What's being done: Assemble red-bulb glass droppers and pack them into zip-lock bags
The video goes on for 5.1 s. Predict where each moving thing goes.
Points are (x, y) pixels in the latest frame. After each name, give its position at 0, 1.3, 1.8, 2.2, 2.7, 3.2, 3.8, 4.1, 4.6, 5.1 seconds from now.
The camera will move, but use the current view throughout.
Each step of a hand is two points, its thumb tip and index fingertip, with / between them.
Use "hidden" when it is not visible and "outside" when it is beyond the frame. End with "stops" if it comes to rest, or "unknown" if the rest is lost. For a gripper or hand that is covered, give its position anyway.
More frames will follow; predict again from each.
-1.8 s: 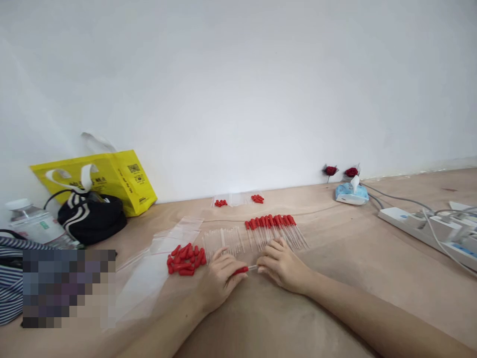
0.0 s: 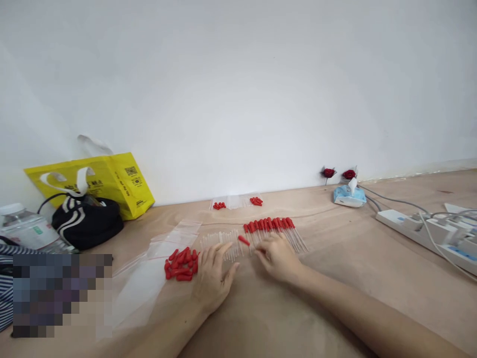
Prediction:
red rubber bulb: (243, 240) hidden (246, 228) (246, 228) (246, 228) (246, 228) (246, 228) (246, 228) (246, 228) hidden
red rubber bulb: hidden hidden (228, 253) (242, 270) (240, 269) (241, 275) (240, 274) (238, 274) (241, 263) (242, 227)
clear glass dropper tube: hidden hidden (263, 250) (258, 269) (254, 272) (257, 274) (257, 273) (256, 272) (258, 264) (246, 240)
left hand: (234, 264)/(234, 249) (181, 250)/(172, 254) (226, 254)/(228, 251) (242, 272)/(250, 269) (240, 270)/(247, 271) (243, 276)/(247, 281) (242, 278)/(247, 273) (239, 276)/(242, 276) (235, 270)/(237, 257) (234, 270)/(234, 262)

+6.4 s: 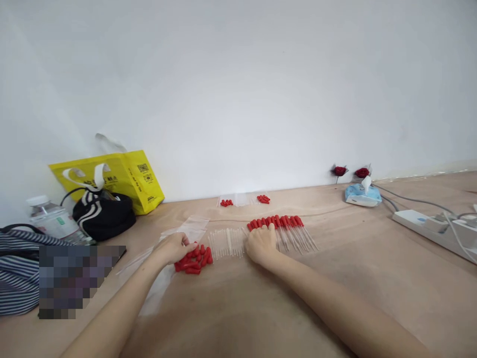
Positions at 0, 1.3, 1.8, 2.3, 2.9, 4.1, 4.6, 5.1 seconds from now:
red rubber bulb: hidden (246, 252) (246, 254) (242, 258) (247, 267) (247, 268) (247, 223) (247, 227)
clear glass dropper tube: hidden (269, 246) (265, 254) (261, 258) (263, 266) (263, 267) (259, 236) hidden
left hand: (199, 245)/(188, 249) (247, 256)/(250, 255) (248, 259)/(252, 257) (248, 258)/(251, 260) (252, 268)/(254, 275) (251, 270)/(253, 277) (220, 240)/(219, 235) (194, 243)/(189, 249)
right hand: (252, 240)/(253, 242) (279, 253)/(275, 255) (276, 260)/(269, 259) (273, 267)/(261, 260) (277, 268)/(265, 269) (266, 265)/(269, 277) (257, 236)/(260, 245) (252, 235)/(253, 234)

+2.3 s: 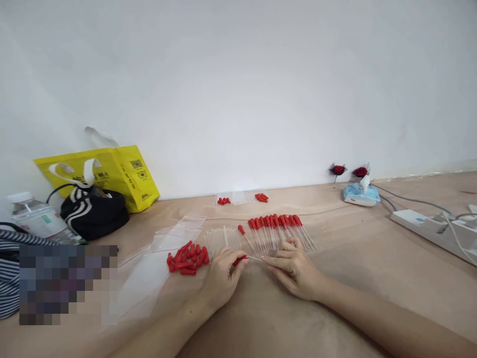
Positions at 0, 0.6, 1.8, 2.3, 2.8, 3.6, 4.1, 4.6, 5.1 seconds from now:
red rubber bulb: (239, 260) (245, 269) (244, 270) (245, 223) (245, 227) stops
clear glass dropper tube: (259, 260) (261, 267) (260, 268) (257, 235) hidden hidden (251, 242) stops
red rubber bulb: hidden hidden hidden hidden hidden (185, 230) (247, 268) (244, 267) (245, 276)
clear glass dropper tube: hidden hidden hidden hidden hidden hidden (276, 247) (263, 268) (263, 274)
left hand: (245, 259)/(249, 261) (249, 270)/(251, 277) (248, 271)/(250, 278) (217, 240)/(216, 235) (190, 243)/(184, 249) (190, 231)/(186, 237) (248, 271)/(254, 273) (247, 270)/(252, 267) (249, 276)/(251, 282)
right hand: (271, 268)/(258, 261) (275, 269)/(262, 270) (264, 266)/(267, 278) (255, 236)/(258, 245) (250, 235)/(251, 233) (243, 236)/(240, 238) (278, 253)/(267, 247) (271, 273)/(263, 273) (271, 279)/(263, 281)

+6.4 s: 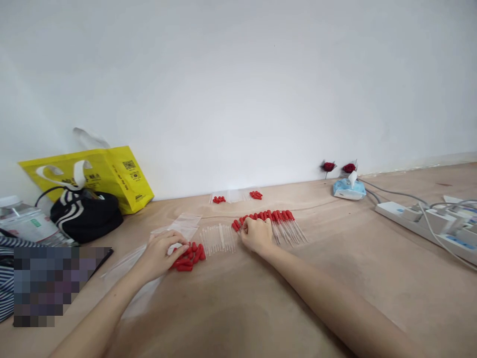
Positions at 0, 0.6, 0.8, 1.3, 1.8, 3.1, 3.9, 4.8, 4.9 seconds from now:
red rubber bulb: hidden hidden hidden (162, 245) (241, 256) (243, 266) (245, 268) (255, 218) (250, 218)
clear glass dropper tube: hidden hidden hidden (257, 226) (262, 252) (260, 264) (260, 267) (259, 231) hidden
left hand: (190, 245)/(188, 249) (178, 241)/(170, 249) (178, 245)/(170, 254) (179, 238)/(172, 246) (247, 260)/(250, 260) (251, 267)/(250, 273) (249, 269)/(253, 273) (175, 245)/(171, 241) (172, 247)/(165, 249)
right hand: (245, 230)/(246, 230) (234, 235)/(236, 235) (233, 235)/(235, 235) (259, 233)/(259, 237) (270, 257)/(261, 256) (268, 266)/(261, 270) (262, 271)/(259, 270) (252, 226)/(254, 227) (244, 229)/(246, 232)

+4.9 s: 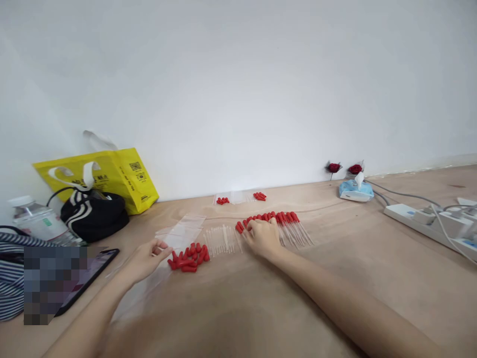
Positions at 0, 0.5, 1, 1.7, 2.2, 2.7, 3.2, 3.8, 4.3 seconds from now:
red rubber bulb: hidden (173, 253) (222, 248) (245, 258) (245, 256) (246, 269) (247, 268) (242, 218) (242, 222)
clear glass dropper tube: hidden hidden (257, 225) (266, 257) (262, 261) (264, 267) (263, 267) (250, 231) hidden
left hand: (176, 247)/(169, 249) (179, 248)/(173, 246) (224, 250)/(229, 249) (248, 260)/(253, 260) (250, 258)/(254, 262) (252, 269)/(253, 276) (253, 270)/(255, 277) (189, 239)/(187, 238) (177, 254)/(177, 255)
right hand: (248, 230)/(250, 232) (239, 236)/(241, 237) (261, 230)/(259, 232) (274, 262)/(265, 261) (270, 268)/(260, 266) (272, 267)/(265, 271) (264, 267)/(259, 273) (250, 231)/(249, 228) (243, 233)/(244, 235)

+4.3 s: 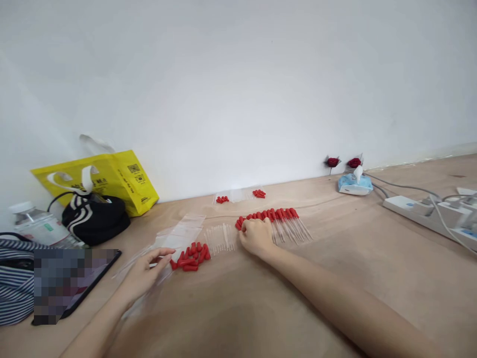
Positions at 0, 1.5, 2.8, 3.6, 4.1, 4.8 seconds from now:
red rubber bulb: (174, 265) (237, 276) (244, 261) (251, 275) (250, 269) (235, 221)
clear glass dropper tube: hidden hidden (264, 263) (267, 272) (264, 270) (237, 236)
left hand: (177, 255)/(177, 256) (234, 276)/(234, 277) (249, 262)/(253, 266) (256, 275)/(258, 283) (250, 267)/(256, 268) (188, 252)/(188, 253)

